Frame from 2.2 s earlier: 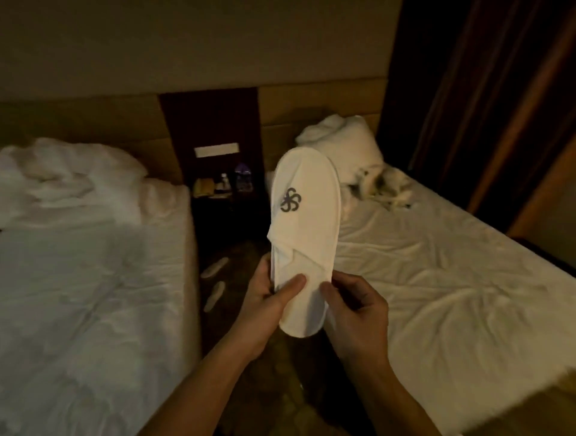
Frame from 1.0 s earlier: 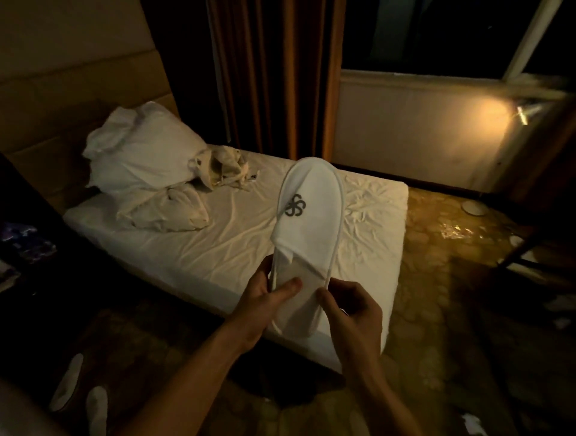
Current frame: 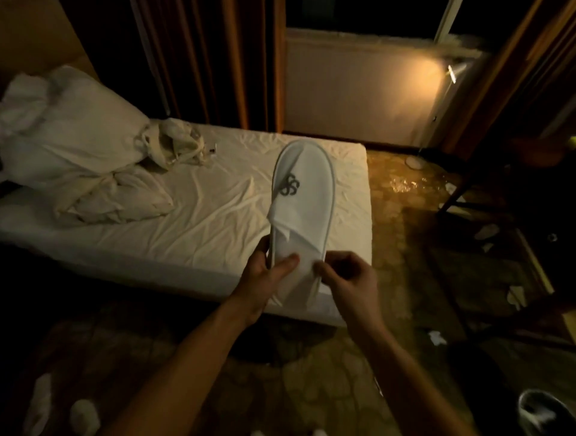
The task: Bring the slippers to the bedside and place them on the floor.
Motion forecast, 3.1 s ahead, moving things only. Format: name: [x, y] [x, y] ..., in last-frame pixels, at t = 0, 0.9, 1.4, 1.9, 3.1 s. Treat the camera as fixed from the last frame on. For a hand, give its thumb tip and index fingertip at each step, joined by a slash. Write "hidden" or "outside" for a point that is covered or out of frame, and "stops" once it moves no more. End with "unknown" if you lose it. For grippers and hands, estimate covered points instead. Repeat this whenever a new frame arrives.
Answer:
white slipper with logo: [301, 225] [319, 229] [322, 234] [293, 269] [283, 342]
left hand: [298, 256]/[290, 237] [322, 257]/[309, 240] [321, 270]/[308, 251] [293, 294]/[282, 278] [273, 345]/[270, 346]
right hand: [316, 262]/[322, 257] [336, 262]/[339, 255] [340, 277]/[343, 269] [309, 298]/[309, 293] [290, 357]/[290, 355]

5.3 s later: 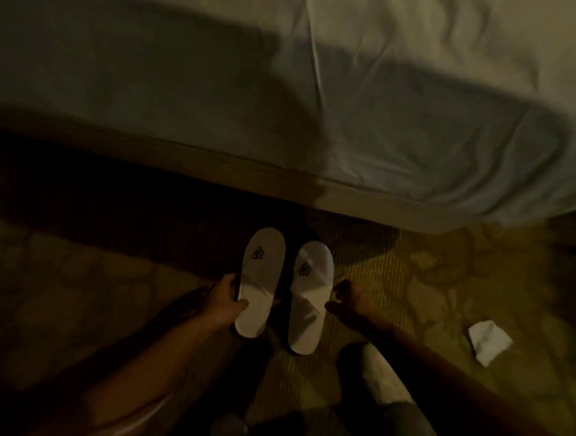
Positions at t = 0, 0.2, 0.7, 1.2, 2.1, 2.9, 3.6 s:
white slipper with logo: [311, 298] [310, 296] [312, 301] [318, 303] [306, 364] [251, 388] [265, 335]
white slipper with logo: [260, 282] [260, 280] [259, 277] [265, 287] [265, 287] [253, 273] [318, 300]
left hand: [246, 304]/[233, 275] [260, 293]/[249, 267] [283, 312]/[247, 298] [307, 345]/[274, 336] [341, 384]/[323, 380] [270, 421]/[240, 424] [251, 374]/[230, 366]
right hand: [295, 302]/[303, 284] [326, 286]/[331, 271] [352, 301]/[342, 283] [335, 296]/[316, 279] [291, 386]/[291, 344] [253, 275]/[256, 269] [320, 312]/[296, 291]

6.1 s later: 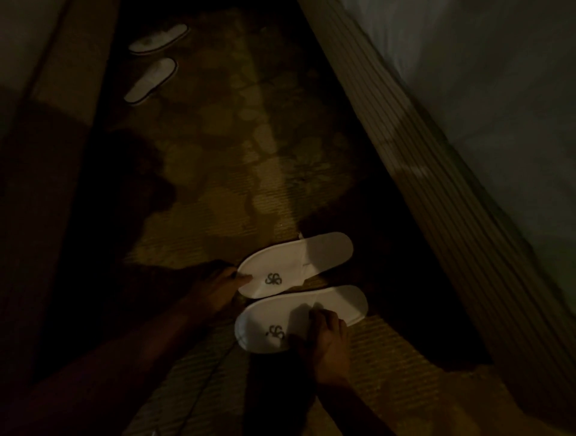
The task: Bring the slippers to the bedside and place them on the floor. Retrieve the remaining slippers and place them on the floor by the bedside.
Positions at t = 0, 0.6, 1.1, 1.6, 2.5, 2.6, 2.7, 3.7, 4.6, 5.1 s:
white slipper with logo: hidden [295, 265] [286, 269] [284, 267] [282, 265] [281, 266] [281, 264] hidden hidden hidden

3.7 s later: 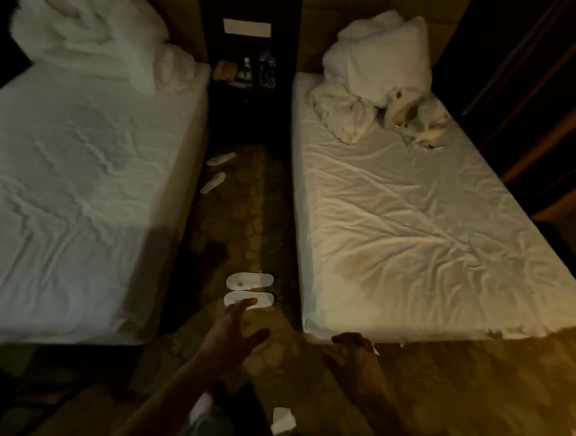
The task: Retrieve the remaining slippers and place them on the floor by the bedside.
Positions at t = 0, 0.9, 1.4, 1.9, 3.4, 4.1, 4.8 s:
left hand: [271, 330]/[256, 297] [299, 323]/[284, 286] [330, 304]/[320, 268] [552, 333]/[555, 294] unknown
right hand: [322, 364]/[323, 350] [325, 330]/[334, 306] [352, 319]/[366, 298] [555, 359]/outside unknown

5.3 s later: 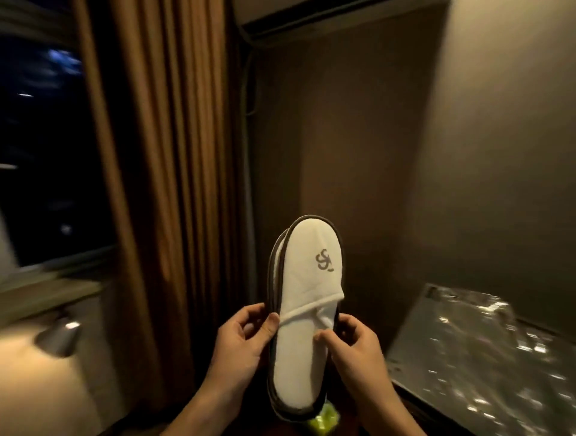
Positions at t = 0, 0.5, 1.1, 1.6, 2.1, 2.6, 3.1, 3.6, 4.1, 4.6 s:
pair of dark-trimmed white slippers: [305, 316] outside outside outside outside hidden hidden hidden hidden hidden
left hand: [279, 318]/[273, 306] outside outside outside unknown
right hand: [316, 334]/[317, 322] [5, 364]/[10, 351] outside outside outside unknown

